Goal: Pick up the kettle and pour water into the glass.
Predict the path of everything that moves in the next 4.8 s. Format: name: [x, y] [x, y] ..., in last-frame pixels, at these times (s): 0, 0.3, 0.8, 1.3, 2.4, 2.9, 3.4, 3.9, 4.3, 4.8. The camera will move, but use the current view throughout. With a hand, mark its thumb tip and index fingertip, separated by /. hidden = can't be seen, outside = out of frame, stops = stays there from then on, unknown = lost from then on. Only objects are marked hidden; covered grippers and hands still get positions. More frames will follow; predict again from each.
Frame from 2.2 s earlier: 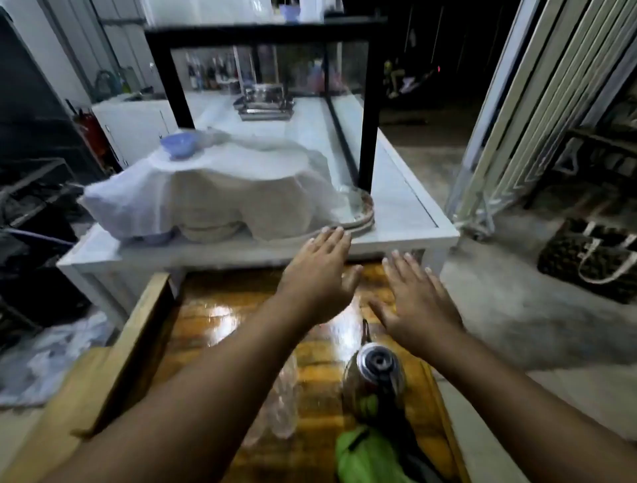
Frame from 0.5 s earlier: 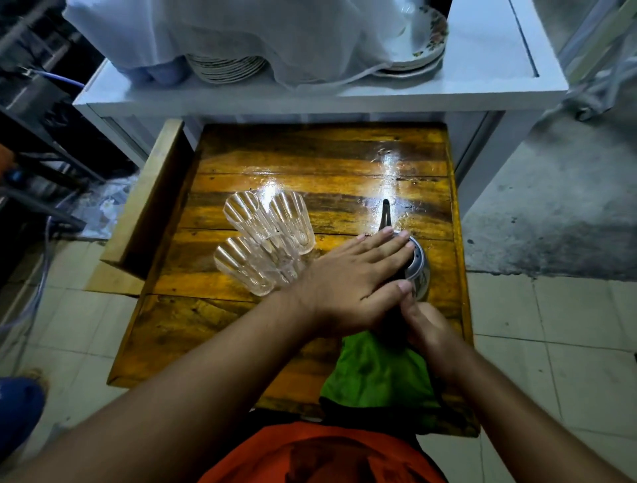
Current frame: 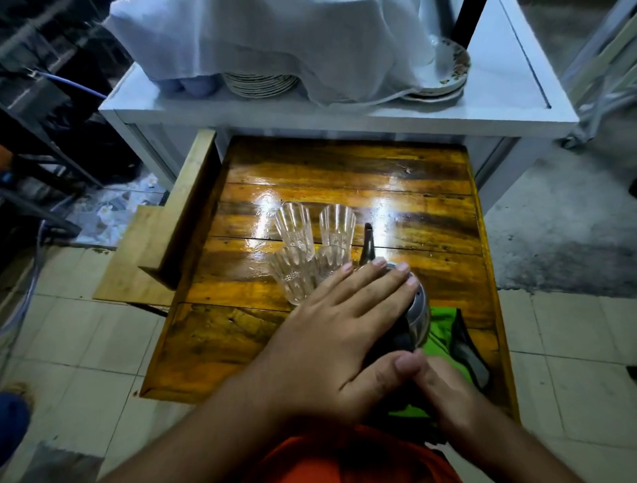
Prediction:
steel kettle with black handle: [416, 303] [374, 316] [273, 348] [274, 344] [248, 360] [247, 360] [246, 361] [249, 358] [267, 346] [284, 337]
left hand: [415, 346]/[417, 274] [325, 367]/[341, 294] [277, 362]/[303, 292] [262, 339]/[298, 284] [243, 326]/[296, 278] [240, 324]/[293, 278] [240, 323]/[294, 274] [244, 325]/[296, 273] [267, 354]/[301, 291] [286, 363]/[308, 290]

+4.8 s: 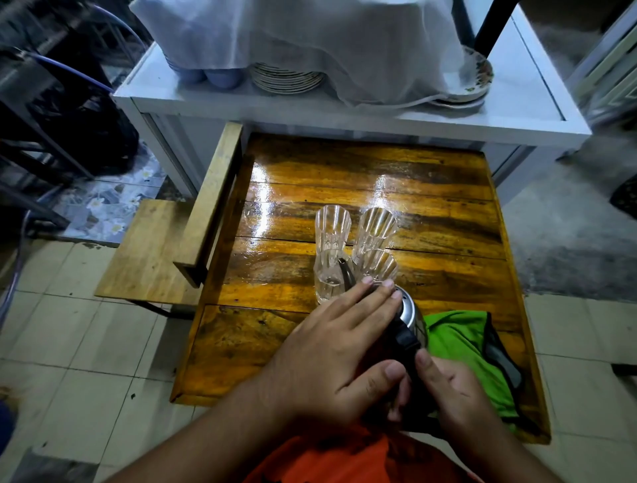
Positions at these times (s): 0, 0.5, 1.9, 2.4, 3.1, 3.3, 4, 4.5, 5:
steel kettle with black handle: [400, 334] [404, 287] [422, 253] [439, 237] [460, 220] [459, 220] [454, 221] [465, 212] [498, 236]
left hand: [402, 359]/[398, 288] [398, 267]/[400, 218] [366, 130]/[399, 174] [382, 118]/[401, 165] [401, 118]/[413, 161] [410, 116]/[417, 160] [431, 106]/[425, 154] [457, 80]/[457, 137] [484, 123]/[470, 178]
right hand: [421, 350]/[394, 400] [419, 267]/[401, 340] [410, 174]/[425, 238] [419, 161]/[441, 214] [438, 155]/[457, 198] [446, 160]/[459, 203] [475, 172]/[482, 217] [511, 164]/[513, 211] [513, 181]/[516, 223]

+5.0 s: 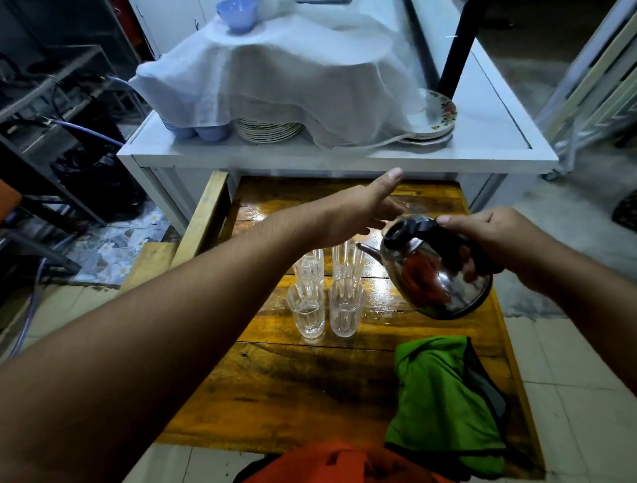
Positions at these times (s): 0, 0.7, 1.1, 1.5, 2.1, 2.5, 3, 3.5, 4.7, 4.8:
steel kettle with black handle: [434, 267] [431, 257] [427, 248] [424, 243] [417, 237] [421, 232] [423, 253] [424, 273] [424, 302] [424, 298]
left hand: [398, 168]/[407, 214] [385, 169]/[382, 212] [375, 163]/[376, 206] [367, 163]/[370, 205] [357, 161]/[363, 204] [358, 154]/[365, 199] [376, 161]/[383, 206] [398, 165]/[403, 213] [348, 196]/[380, 252] [344, 193]/[377, 249]
right hand: [440, 216]/[450, 254] [403, 201]/[427, 234] [394, 194]/[423, 222] [385, 192]/[420, 216] [374, 188]/[413, 209] [377, 182]/[416, 204] [399, 198]/[428, 229] [438, 220]/[455, 264] [394, 241]/[430, 278] [392, 237]/[428, 274]

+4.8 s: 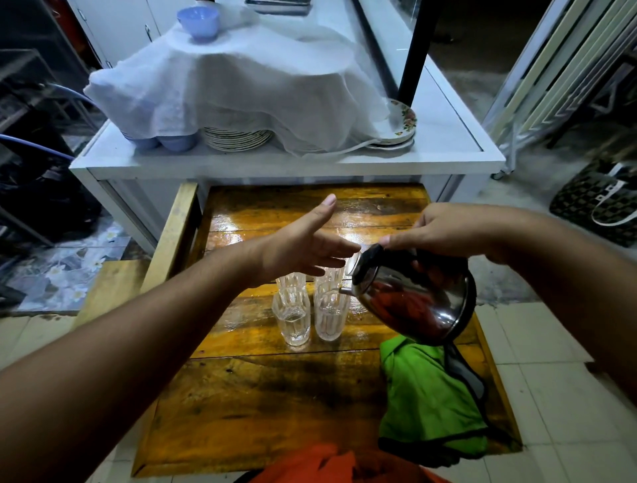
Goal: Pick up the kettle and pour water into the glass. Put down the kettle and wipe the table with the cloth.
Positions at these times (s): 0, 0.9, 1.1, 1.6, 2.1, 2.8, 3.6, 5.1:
steel kettle with black handle: [412, 293] [409, 277] [405, 276] [402, 271] [400, 268] [395, 264] [410, 306] [427, 285]
left hand: [331, 198]/[362, 251] [312, 201]/[344, 251] [308, 202]/[339, 252] [298, 203]/[334, 252] [292, 208]/[328, 253] [287, 211]/[324, 250] [366, 197]/[370, 255] [449, 296]/[439, 258]
right hand: [378, 237]/[413, 270] [344, 216]/[392, 253] [335, 207]/[385, 253] [318, 187]/[376, 248] [302, 176]/[365, 244] [297, 167]/[357, 237] [417, 242]/[422, 284] [478, 285]/[436, 294]

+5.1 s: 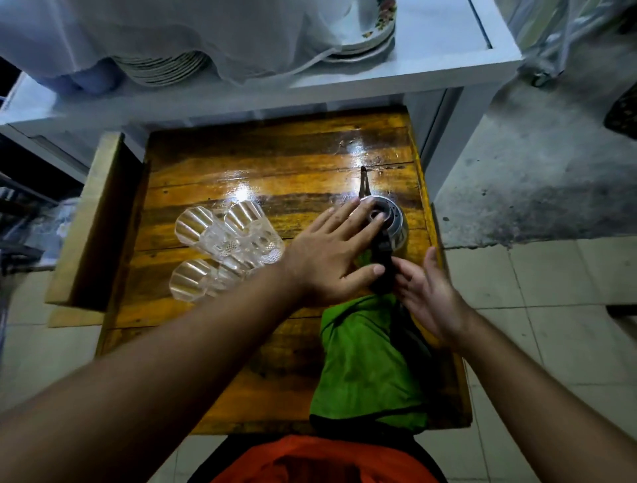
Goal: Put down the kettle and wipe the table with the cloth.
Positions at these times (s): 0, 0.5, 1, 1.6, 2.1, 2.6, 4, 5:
green cloth with black trim: [372, 364] [369, 358] [374, 361] [361, 359] [342, 335] [349, 360] [309, 368] [269, 369]
left hand: [375, 270]/[375, 217] [322, 374]/[307, 332] [305, 372]/[295, 332] [293, 374]/[286, 333] [274, 371]/[261, 332] [272, 370]/[262, 333] [213, 374]/[196, 334] [207, 374]/[194, 335]
right hand: [420, 253]/[376, 261] [339, 373]/[353, 327] [327, 364]/[344, 323] [317, 362]/[322, 324] [298, 329]/[308, 292] [304, 380]/[304, 340] [255, 375]/[267, 339] [219, 372]/[229, 340]

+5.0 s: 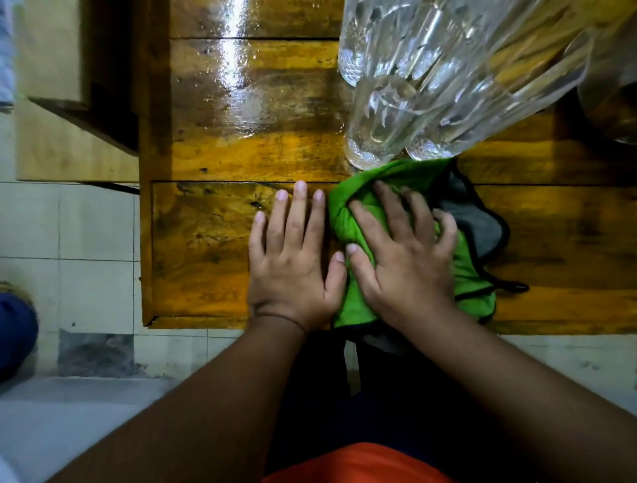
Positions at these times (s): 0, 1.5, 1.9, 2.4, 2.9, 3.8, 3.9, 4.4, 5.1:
green cloth with black trim: [418, 249] [338, 263] [335, 263] [346, 263] [378, 275] [414, 253] [417, 253] [419, 249] [471, 275]
left hand: [335, 251]/[310, 193] [228, 240]/[192, 184] [231, 242]/[197, 185] [231, 243]/[196, 186] [231, 241]/[197, 185] [316, 247]/[292, 189] stops
right hand: [356, 248]/[363, 205] [280, 276]/[281, 233] [283, 287]/[282, 240] [294, 280]/[301, 234] [326, 287]/[338, 242] [355, 246]/[367, 202] [360, 254]/[372, 209] [365, 254]/[376, 208] [411, 278]/[419, 232]

